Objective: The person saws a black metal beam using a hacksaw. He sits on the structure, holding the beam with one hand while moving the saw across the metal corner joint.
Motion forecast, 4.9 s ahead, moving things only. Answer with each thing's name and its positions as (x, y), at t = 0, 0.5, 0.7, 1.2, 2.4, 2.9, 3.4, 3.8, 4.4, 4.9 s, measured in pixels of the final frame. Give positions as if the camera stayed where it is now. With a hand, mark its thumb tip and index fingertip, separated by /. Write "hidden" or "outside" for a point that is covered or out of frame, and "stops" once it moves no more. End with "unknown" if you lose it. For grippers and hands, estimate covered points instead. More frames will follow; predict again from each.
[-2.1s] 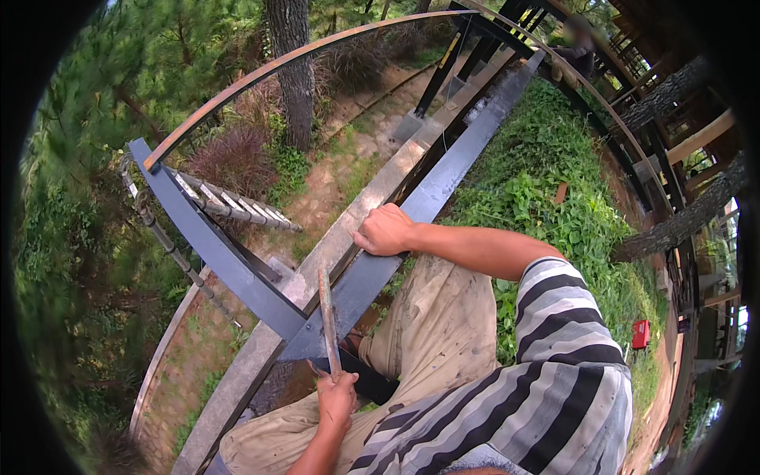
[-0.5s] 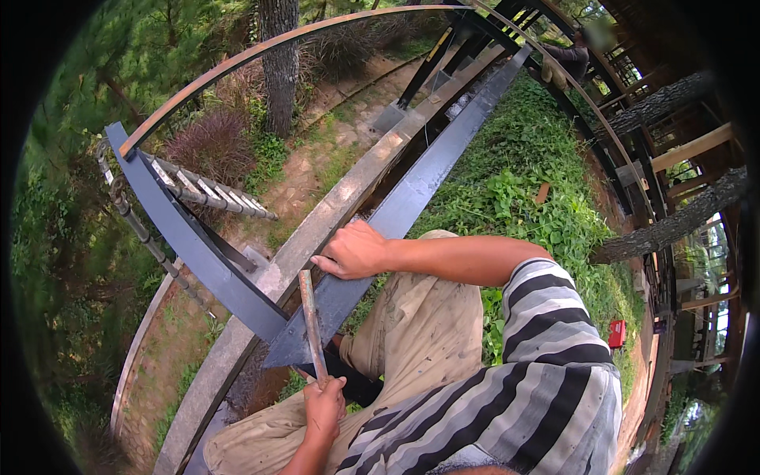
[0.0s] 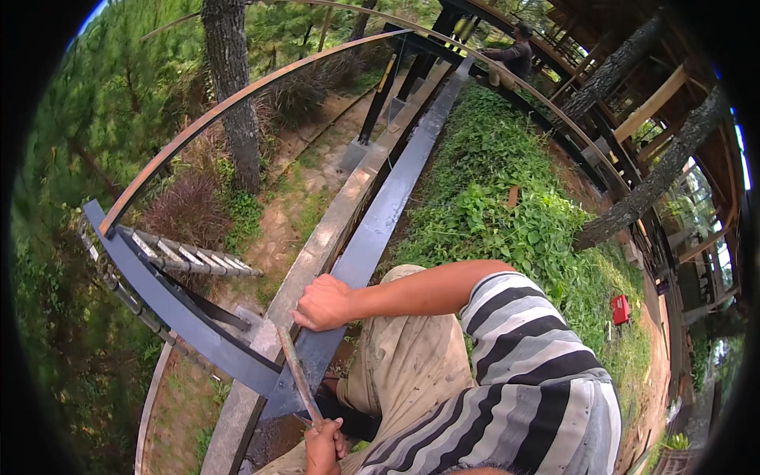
long dark gray steel beam with a mitered end: (381, 217) (399, 199) (375, 228) (368, 239) (387, 220) (385, 219) (391, 210) (391, 209) (385, 219) (363, 256)

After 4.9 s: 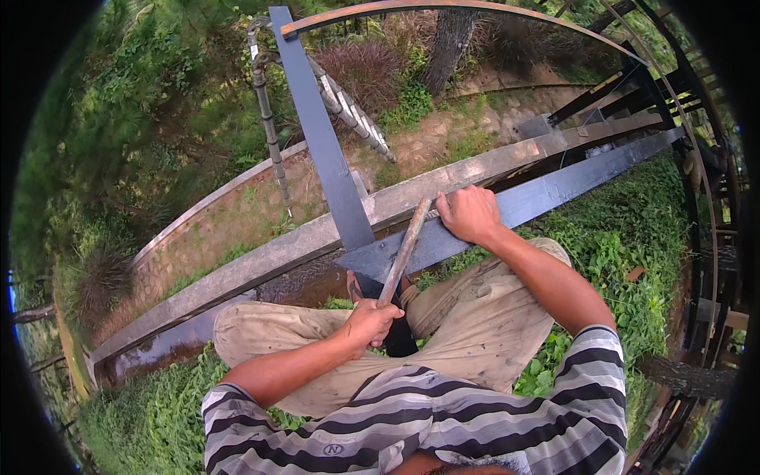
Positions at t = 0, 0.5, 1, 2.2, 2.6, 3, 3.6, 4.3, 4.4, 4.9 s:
long dark gray steel beam with a mitered end: (528, 199) (515, 209) (542, 199) (540, 196) (542, 195) (542, 196) (558, 189) (555, 190) stops

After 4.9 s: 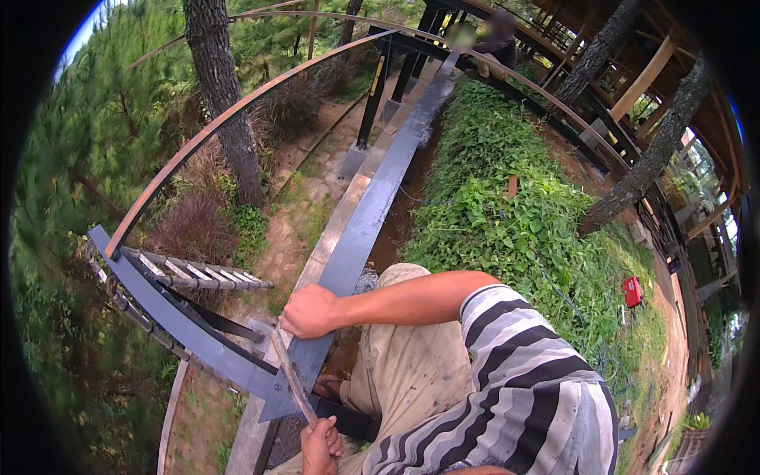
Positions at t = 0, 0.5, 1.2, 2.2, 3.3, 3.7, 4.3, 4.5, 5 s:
long dark gray steel beam with a mitered end: (362, 232) (362, 231) (363, 233) (361, 232) (360, 234) (360, 235) (360, 237) (362, 234) (342, 268)

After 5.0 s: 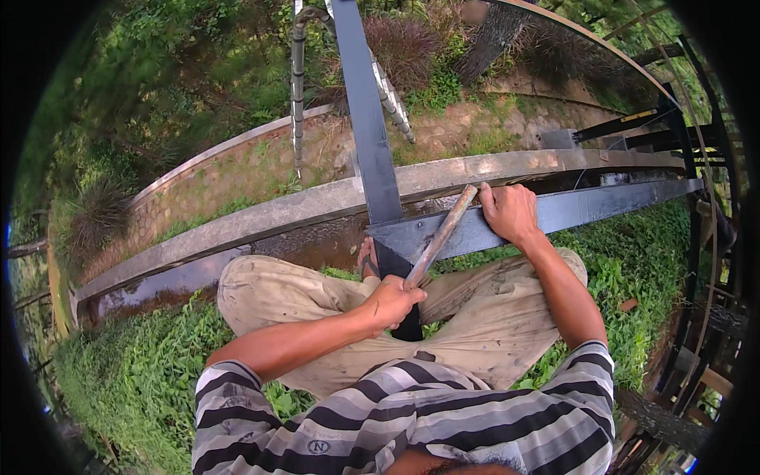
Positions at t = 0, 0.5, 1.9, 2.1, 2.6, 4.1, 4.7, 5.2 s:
rusty metal hand tool with a long handle: (441, 236) (450, 208) (421, 117) (420, 117) (418, 117) (428, 151) (425, 137) (421, 130)
long dark gray steel beam with a mitered end: (558, 211) (564, 191) (552, 130) (554, 131) (553, 132) (522, 112) (537, 119) (543, 124)
left hand: (427, 294)/(408, 303) (433, 265)/(425, 277) (398, 168)/(385, 166) (396, 166)/(385, 164) (395, 165)/(383, 163) (398, 191)/(395, 200) (398, 180)/(390, 189) (396, 175)/(388, 182)
right hand: (484, 187)/(496, 205) (493, 156)/(506, 175) (468, 83)/(479, 100) (468, 84)/(478, 99) (468, 83)/(478, 98) (468, 100)/(480, 117) (466, 97)/(476, 115) (463, 94)/(474, 113)

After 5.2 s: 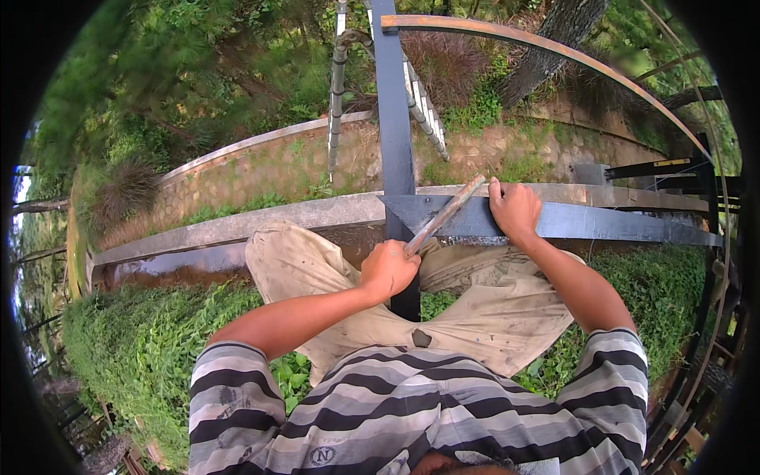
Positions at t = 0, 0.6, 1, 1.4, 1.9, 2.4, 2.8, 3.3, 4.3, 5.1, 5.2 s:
rusty metal hand tool with a long handle: (445, 214) (434, 210) (434, 229) (430, 233) (422, 216) (418, 207) (419, 210) (426, 212) (420, 203) (407, 195) (415, 195)
long dark gray steel beam with a mitered end: (564, 222) (577, 217) (579, 221) (590, 217) (586, 221) (598, 219) (599, 223) (593, 221) (607, 222) stops
left hand: (415, 259)/(408, 258) (407, 253)/(395, 256) (407, 269)/(395, 276) (405, 273)/(391, 281) (399, 260)/(385, 267) (394, 253)/(383, 260) (395, 255)/(386, 261) (405, 263)/(386, 264) (399, 252)/(392, 258) (382, 250)/(376, 261) (389, 251)/(383, 262)

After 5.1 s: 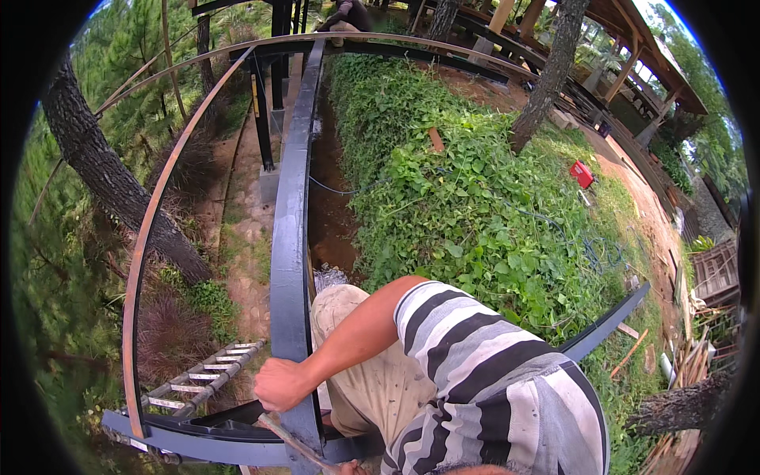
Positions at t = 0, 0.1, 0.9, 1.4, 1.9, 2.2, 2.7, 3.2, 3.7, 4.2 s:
rusty metal hand tool with a long handle: (297, 445) (296, 440) (307, 437) (306, 436) (308, 438) (309, 438) (322, 434) (327, 432) (319, 432) (316, 439)
long dark gray steel beam with a mitered end: (289, 249) (287, 246) (284, 280) (275, 285) (273, 300) (272, 302) (274, 303) (271, 337) (274, 299) (271, 291)
left hand: (351, 464)/(363, 466) (351, 459)/(362, 462) (360, 456)/(363, 472) (362, 454)/(363, 470) (362, 453)/(364, 468) (363, 453)/(364, 468) (370, 450)/(372, 464) (374, 453)/(380, 464) (369, 451)/(374, 463) (368, 453)/(369, 467)
right hand: (271, 403)/(278, 392) (269, 400)/(277, 389) (265, 403)/(281, 388) (264, 404)/(278, 389) (266, 399)/(255, 399) (270, 399)/(263, 401) (279, 409)/(281, 403) (270, 406)/(276, 399) (264, 375)/(283, 354) (266, 381)/(283, 362)

